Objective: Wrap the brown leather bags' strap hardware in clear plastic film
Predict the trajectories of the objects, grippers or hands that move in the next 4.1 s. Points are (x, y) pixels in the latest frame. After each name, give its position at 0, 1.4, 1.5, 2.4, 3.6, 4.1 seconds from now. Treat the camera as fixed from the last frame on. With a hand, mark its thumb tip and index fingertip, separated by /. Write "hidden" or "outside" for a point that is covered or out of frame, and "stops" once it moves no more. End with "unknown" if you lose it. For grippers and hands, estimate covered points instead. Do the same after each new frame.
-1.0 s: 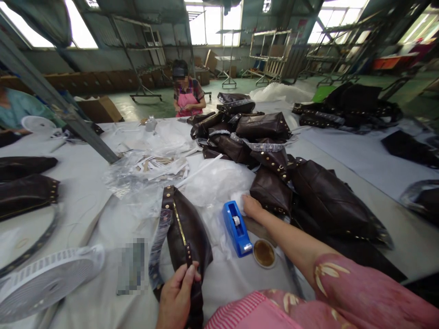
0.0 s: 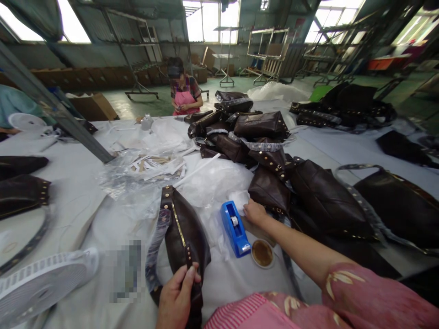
brown leather bag with studded strap: (185, 241) (183, 244) (182, 244) (174, 257) stops
small piece of clear plastic film: hidden (236, 197) (234, 201) (191, 269) (196, 259) (195, 263)
left hand: (195, 269)/(198, 279) (192, 272)/(196, 280) (190, 272)/(195, 279) (184, 293)/(193, 291) (187, 293)/(196, 293) (188, 293)/(197, 294)
right hand: (245, 210)/(246, 211) (239, 200)/(241, 201) unknown

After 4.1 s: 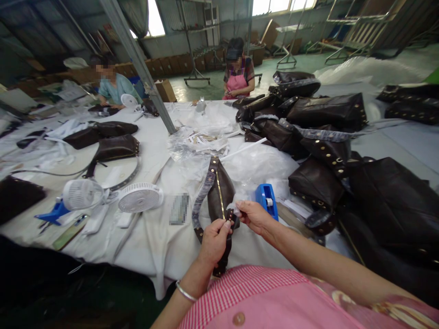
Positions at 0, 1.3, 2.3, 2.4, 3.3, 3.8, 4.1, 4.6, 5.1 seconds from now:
small piece of clear plastic film: (235, 208) (232, 215) (227, 215) (226, 215) (225, 224) (223, 222) (221, 224) stops
left hand: (229, 222)/(234, 228) (227, 237)/(225, 223) (223, 230)/(226, 231) (222, 230)/(225, 231) (224, 223)/(219, 230) (225, 219)/(219, 229) (224, 226)/(224, 232) (222, 227)/(224, 231) (223, 222)/(221, 233)
right hand: (235, 202)/(239, 208) (232, 216)/(232, 222) (228, 233)/(232, 231) (228, 231)/(231, 232) (233, 217)/(230, 217) (226, 226)/(229, 230) (228, 225)/(227, 229) (227, 224)/(226, 227) (228, 228)/(225, 229)

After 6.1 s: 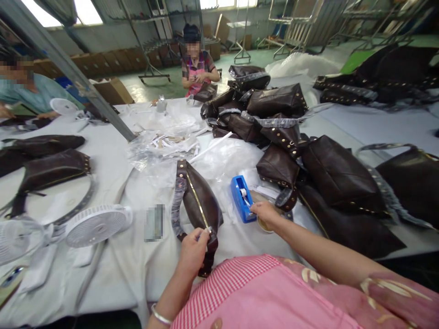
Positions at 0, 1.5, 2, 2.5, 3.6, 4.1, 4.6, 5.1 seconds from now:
left hand: (208, 230)/(207, 243) (206, 238)/(208, 245) (205, 236)/(207, 244) (204, 229)/(205, 239) (201, 234)/(202, 241) (204, 237)/(207, 242) (203, 236)/(207, 228) (200, 236)/(203, 234)

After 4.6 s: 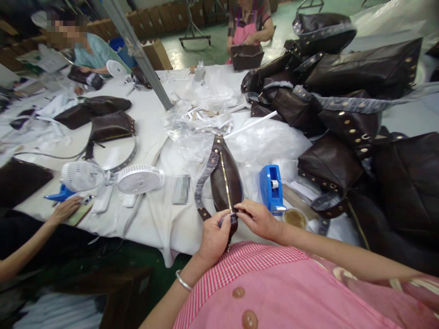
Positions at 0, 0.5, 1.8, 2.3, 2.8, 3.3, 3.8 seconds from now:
brown leather bag with studded strap: (226, 185) (223, 184) (224, 182) (227, 183) (224, 184) (218, 196) (217, 188)
small piece of clear plastic film: (232, 212) (227, 213) (229, 211) (230, 212) (226, 210) (221, 216) hidden
left hand: (229, 217)/(233, 210) (225, 216)/(228, 214) (226, 214)/(227, 223) unknown
right hand: (239, 214)/(233, 210) (236, 202)/(235, 207) (238, 208)/(237, 212) (238, 219)/(234, 218) (230, 212)/(226, 212) (225, 219)/(227, 224) (223, 218)/(224, 222)

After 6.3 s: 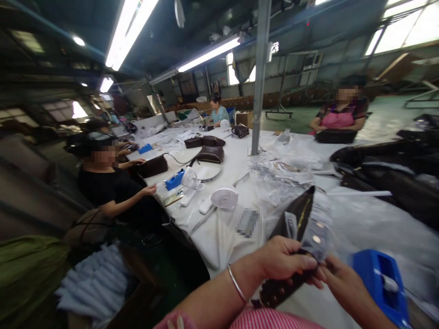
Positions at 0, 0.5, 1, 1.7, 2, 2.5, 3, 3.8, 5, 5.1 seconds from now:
brown leather bag with studded strap: (292, 238) (296, 220) (300, 203) (291, 209) (288, 212) (309, 212) (323, 210) (323, 219) (325, 209) (328, 206)
left hand: (320, 266)/(321, 273) (326, 192)/(328, 199) (320, 145)/(326, 149) (272, 234)/(284, 233) (278, 233)/(288, 232) (304, 235)/(310, 240) (309, 231)/(314, 250) (328, 273)/(332, 272) (292, 188)/(300, 194) (298, 187)/(304, 191)
right hand: (311, 258)/(305, 257) (291, 278)/(274, 251) (283, 238)/(280, 221) (286, 228)/(278, 238) (292, 233)/(285, 242) (305, 239)/(298, 230) (350, 236)/(323, 231) (312, 218)/(309, 208) (304, 235)/(298, 221) (308, 231)/(303, 217)

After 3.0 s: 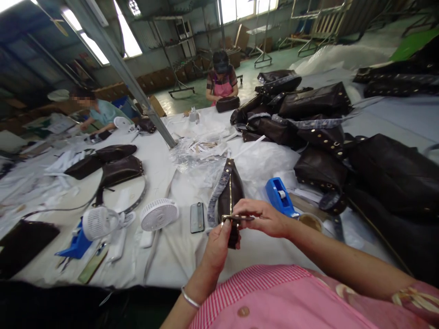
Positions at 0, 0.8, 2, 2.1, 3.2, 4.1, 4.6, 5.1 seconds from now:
left hand: (229, 222)/(240, 232) (251, 251)/(254, 245) (197, 193)/(207, 194) (199, 194)/(206, 193) (231, 211)/(232, 225) unknown
right hand: (248, 220)/(235, 219) (230, 200)/(227, 190) (219, 247)/(209, 236) (221, 240)/(214, 223) (232, 159)/(228, 164) (233, 169)/(227, 161) (228, 161)/(224, 159) (227, 163)/(223, 163)

